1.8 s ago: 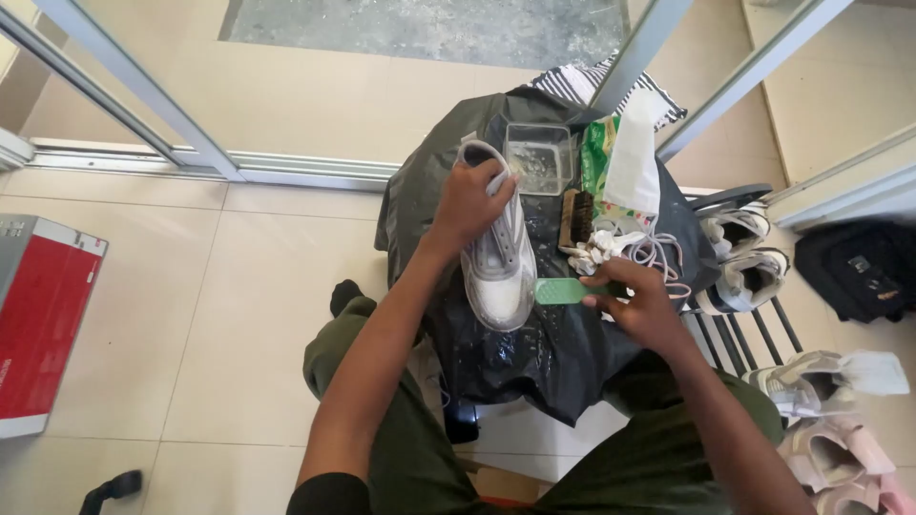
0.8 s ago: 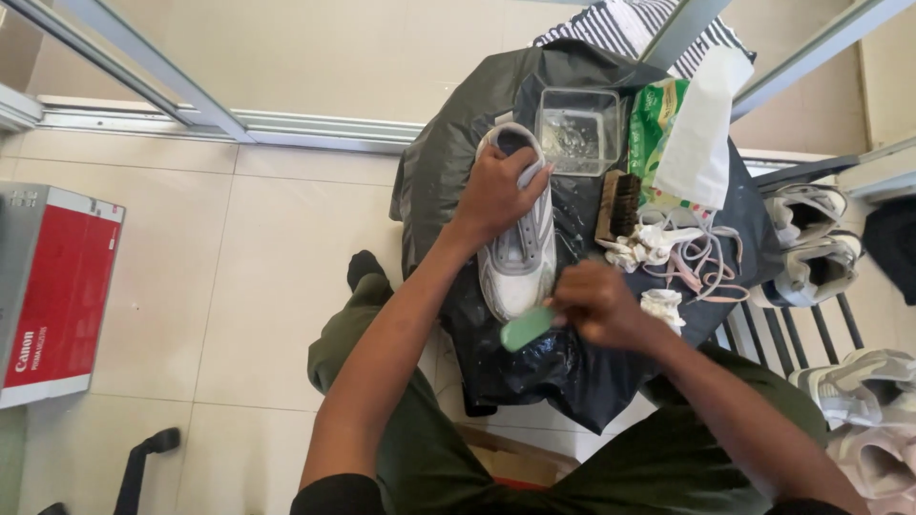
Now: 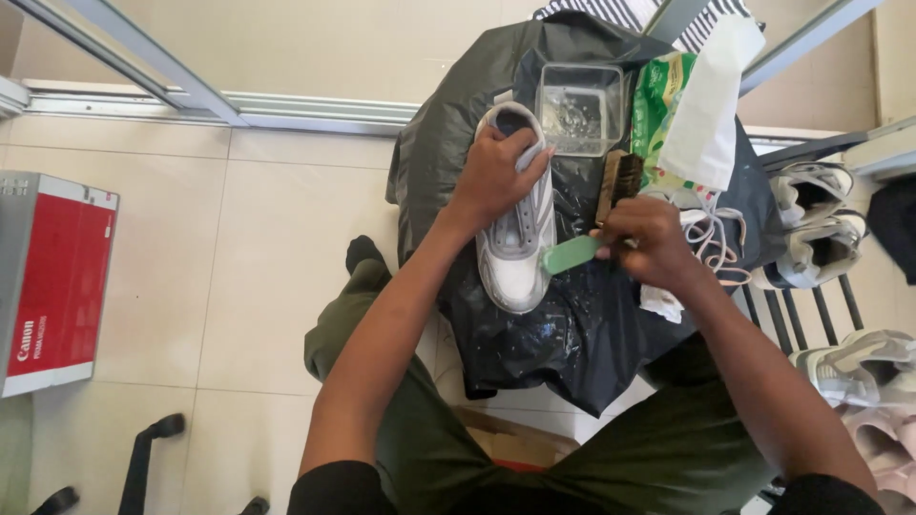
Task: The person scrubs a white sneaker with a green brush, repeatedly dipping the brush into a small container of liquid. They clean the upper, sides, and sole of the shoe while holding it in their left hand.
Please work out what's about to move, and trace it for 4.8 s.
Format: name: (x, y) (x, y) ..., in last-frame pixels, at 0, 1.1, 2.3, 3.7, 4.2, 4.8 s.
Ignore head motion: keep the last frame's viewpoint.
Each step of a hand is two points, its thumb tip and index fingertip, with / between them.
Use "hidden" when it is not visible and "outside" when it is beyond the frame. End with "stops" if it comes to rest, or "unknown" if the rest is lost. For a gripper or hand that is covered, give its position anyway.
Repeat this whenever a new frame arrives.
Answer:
green scrubbing brush: (582, 250) (561, 272) (554, 259) (573, 251) (550, 298) (541, 298)
right hand: (584, 258)/(615, 249) (610, 297)/(589, 270) (593, 284)/(582, 258) (579, 256)/(600, 250) (607, 311)/(572, 290) (545, 295)/(562, 287)

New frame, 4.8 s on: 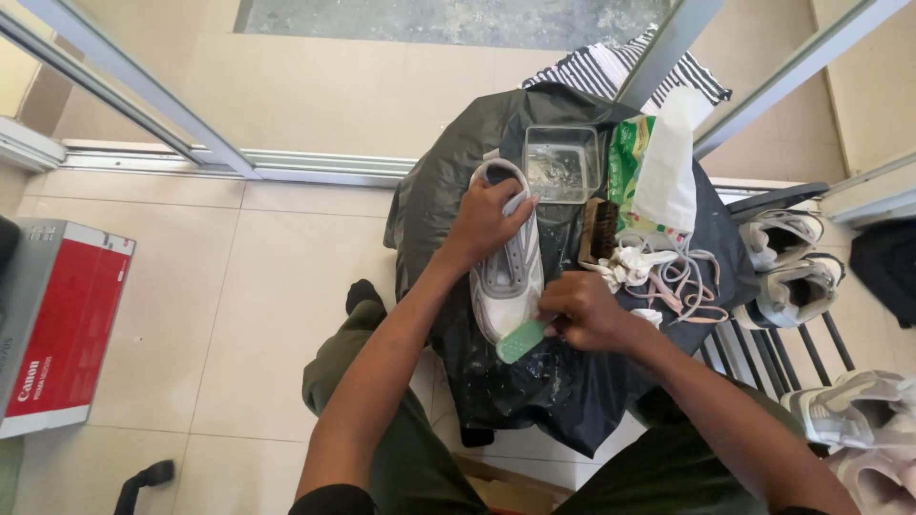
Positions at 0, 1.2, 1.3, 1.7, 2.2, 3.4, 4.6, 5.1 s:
green scrubbing brush: (530, 335) (551, 300) (536, 341) (549, 314) (546, 315) (510, 310) (544, 259) (540, 288)
right hand: (533, 332)/(549, 324) (573, 314)/(574, 297) (536, 340)/(554, 328) (588, 324)/(573, 307) (560, 322)/(572, 311) (515, 310)/(535, 312) (548, 268)/(567, 259) (547, 289)/(567, 286)

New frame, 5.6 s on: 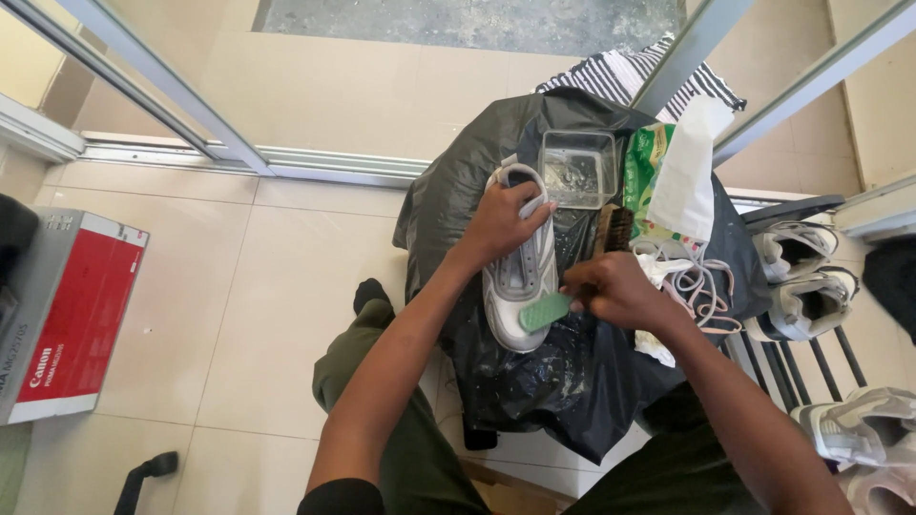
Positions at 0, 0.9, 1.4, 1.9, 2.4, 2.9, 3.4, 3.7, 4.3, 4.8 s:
green scrubbing brush: (557, 308) (554, 291) (551, 286) (562, 258) (553, 301) (554, 318) (557, 265) (558, 267) (594, 256) (587, 265)
right hand: (565, 303)/(571, 296) (572, 285)/(571, 286) (574, 286)/(570, 285) (583, 264)/(580, 266) (574, 297)/(563, 295) (565, 317)/(562, 308) (571, 276)/(574, 273) (573, 277)/(576, 274) (598, 269)/(609, 258) (592, 278)/(603, 267)

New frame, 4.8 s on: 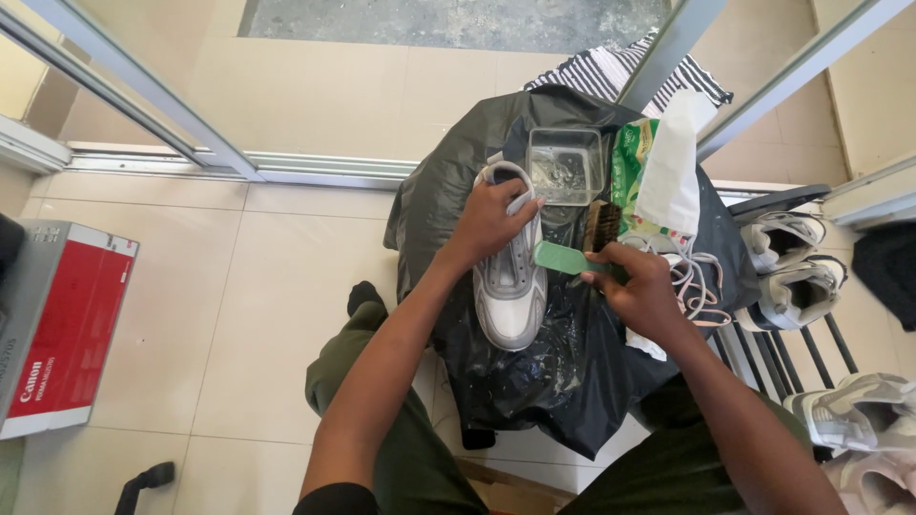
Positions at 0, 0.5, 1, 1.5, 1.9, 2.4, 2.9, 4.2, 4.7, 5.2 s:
white and grey sneaker: (508, 259) (507, 259) (508, 260) (505, 254) (503, 255) (504, 256) (505, 256) (485, 269) (485, 277) (488, 269)
green scrubbing brush: (574, 262) (581, 244) (626, 196) (565, 151) (555, 156) (549, 161) (556, 160) (613, 234) (586, 292) (540, 306)
left hand: (540, 202)/(528, 203) (538, 198)/(525, 204) (534, 192)/(521, 210) (512, 228)/(512, 212) (500, 244)/(514, 211) (493, 263)/(510, 215) (496, 256)/(499, 226) (495, 267)/(484, 245) (503, 289)/(487, 279) (502, 251)/(494, 242)
right hand: (579, 274)/(589, 263) (586, 255)/(594, 245) (629, 216)/(642, 197) (578, 163)/(580, 156) (564, 170)/(568, 170) (563, 176)/(568, 181) (574, 170)/(566, 166) (636, 245)/(629, 262) (588, 308)/(596, 288) (539, 336)/(538, 323)

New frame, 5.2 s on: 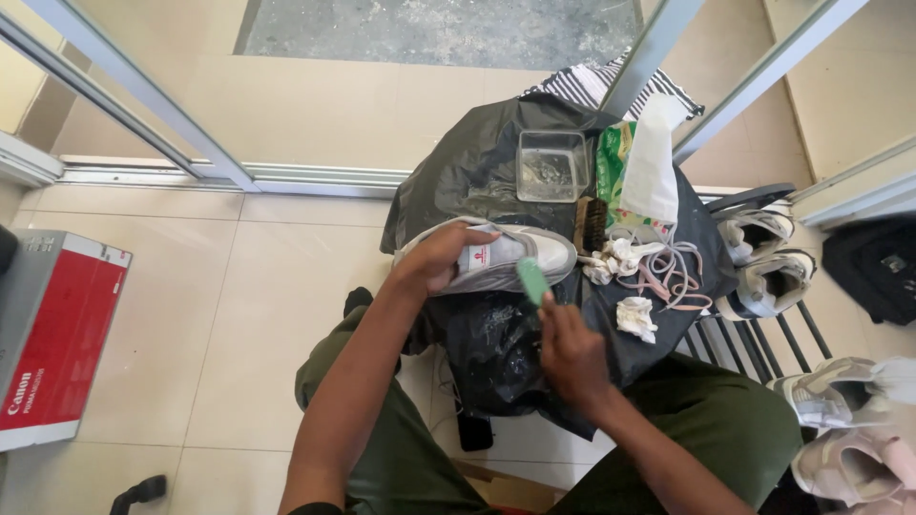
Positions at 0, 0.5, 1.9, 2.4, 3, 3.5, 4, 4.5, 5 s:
green scrubbing brush: (538, 289) (530, 283) (526, 266) (492, 281) (529, 266) (489, 277) (543, 254) (537, 155) (533, 159)
left hand: (500, 239)/(492, 233) (506, 290)/(509, 253) (466, 205)/(503, 224) (471, 202)/(508, 224) (469, 207)/(503, 231) (461, 210)/(501, 232) (512, 236)/(514, 235) (491, 253)/(486, 222) (482, 260)/(489, 221)
right hand: (538, 317)/(537, 305) (527, 307)/(527, 301) (521, 291)/(520, 284) (494, 309)/(493, 299) (525, 295)/(523, 286) (487, 305)/(486, 294) (544, 275)/(543, 273) (545, 166)/(551, 167) (549, 165)/(550, 176)

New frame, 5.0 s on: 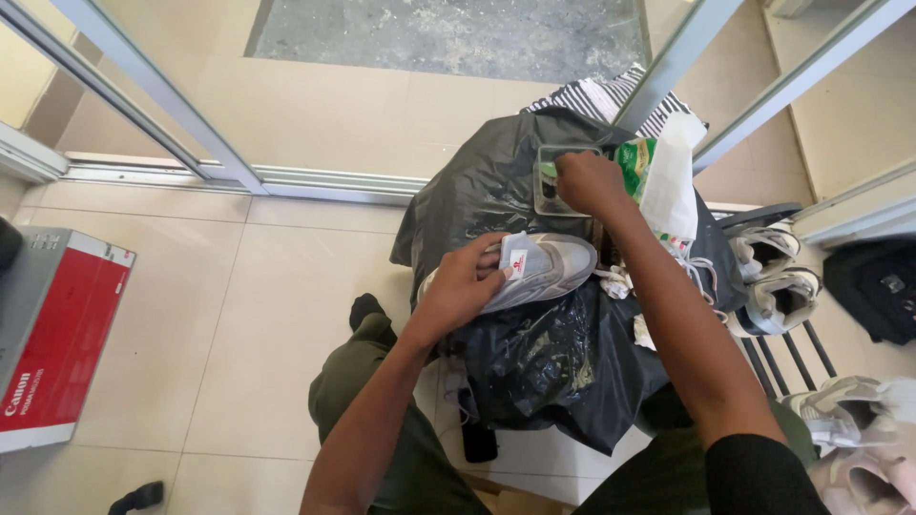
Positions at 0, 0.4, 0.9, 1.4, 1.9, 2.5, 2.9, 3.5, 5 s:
green scrubbing brush: (551, 172) (574, 173) (528, 274) (553, 264) (525, 271) (555, 269) (552, 264) (521, 277) (542, 270)
left hand: (509, 272)/(515, 233) (501, 274)/(502, 247) (511, 274)/(521, 238) (513, 290)/(527, 243) (516, 286)/(529, 236) (517, 261)/(524, 242) (515, 239)/(522, 236) (505, 240)/(515, 240) (533, 243)/(540, 251)
right hand: (567, 179)/(568, 189) (588, 181)/(585, 189) (539, 302)/(533, 273) (558, 293)/(558, 264) (538, 309)/(532, 274) (565, 305)/(561, 269) (555, 290)/(559, 261) (521, 315)/(521, 285) (550, 311)/(544, 274)

